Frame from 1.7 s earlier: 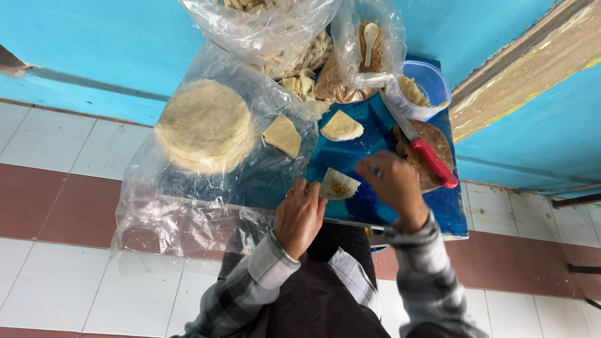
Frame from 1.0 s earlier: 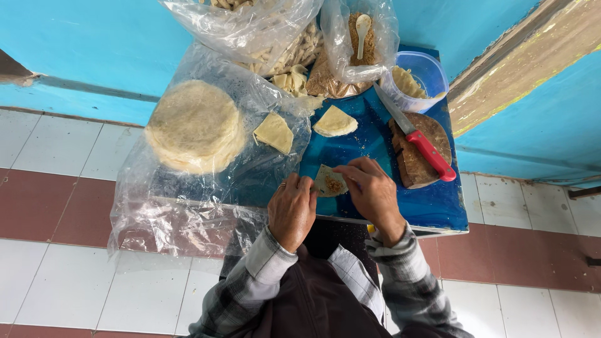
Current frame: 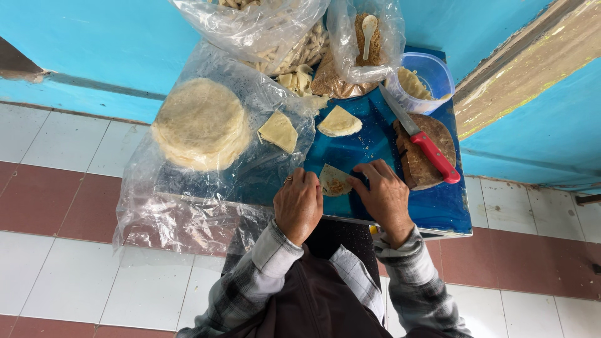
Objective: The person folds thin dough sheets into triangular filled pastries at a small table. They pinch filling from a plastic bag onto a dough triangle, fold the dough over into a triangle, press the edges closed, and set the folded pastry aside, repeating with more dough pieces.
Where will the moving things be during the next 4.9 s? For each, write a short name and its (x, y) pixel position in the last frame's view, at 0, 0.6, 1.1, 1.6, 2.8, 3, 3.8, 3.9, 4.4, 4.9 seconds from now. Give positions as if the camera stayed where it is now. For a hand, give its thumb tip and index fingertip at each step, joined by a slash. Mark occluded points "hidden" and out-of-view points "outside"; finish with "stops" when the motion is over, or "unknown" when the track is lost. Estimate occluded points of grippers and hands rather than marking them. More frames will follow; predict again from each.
filled dough wrapper: (334, 182) (337, 182) (335, 185) (332, 177) (329, 170) (329, 168) (328, 169) (329, 166) (325, 164) (326, 154)
left hand: (319, 185)/(312, 188) (327, 190)/(324, 181) (330, 197)/(331, 183) (328, 185)/(328, 181) (329, 180)/(325, 176) (327, 174)/(323, 173) (328, 170)/(326, 170) (327, 171)/(325, 168) (323, 165)/(324, 159) (323, 158)/(322, 151)
right hand: (350, 179)/(357, 170) (349, 180)/(354, 176) (346, 189)/(348, 178) (339, 193)/(335, 180) (332, 175)/(334, 169) (334, 179)/(336, 171) (334, 177)/(336, 170) (334, 174)/(336, 168) (334, 168)/(334, 163) (334, 165)/(329, 151)

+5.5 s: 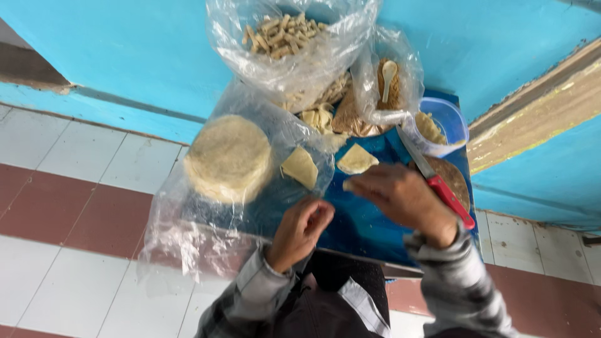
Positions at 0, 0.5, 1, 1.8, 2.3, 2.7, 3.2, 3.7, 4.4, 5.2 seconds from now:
thin dough triangle: (357, 159) (357, 159) (357, 159) (353, 161) (362, 161) (389, 150) (361, 205) (360, 211) stops
left hand: (332, 213)/(330, 212) (310, 217)/(311, 212) (335, 219)/(336, 218) (351, 204)/(349, 195) (349, 200)/(352, 179) (347, 201)/(351, 179) (337, 227)/(344, 212) (340, 237)/(347, 226) (344, 240)/(347, 228) (342, 243)/(346, 229)
right hand: (357, 183)/(350, 173) (304, 177)/(304, 164) (358, 178)/(358, 165) (360, 167)/(360, 164) (372, 161)/(372, 155) (397, 150)/(392, 147) (360, 236)/(353, 220) (417, 163)/(430, 152) (403, 183)/(398, 179) (399, 202)/(379, 189)

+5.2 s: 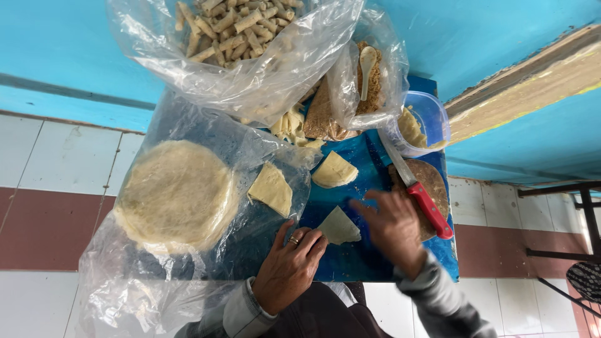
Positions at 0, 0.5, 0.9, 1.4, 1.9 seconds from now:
right hand: (376, 207)/(356, 195) (423, 162)/(420, 147) (427, 161)/(420, 150) (360, 233)/(340, 208) (371, 221)/(363, 205)

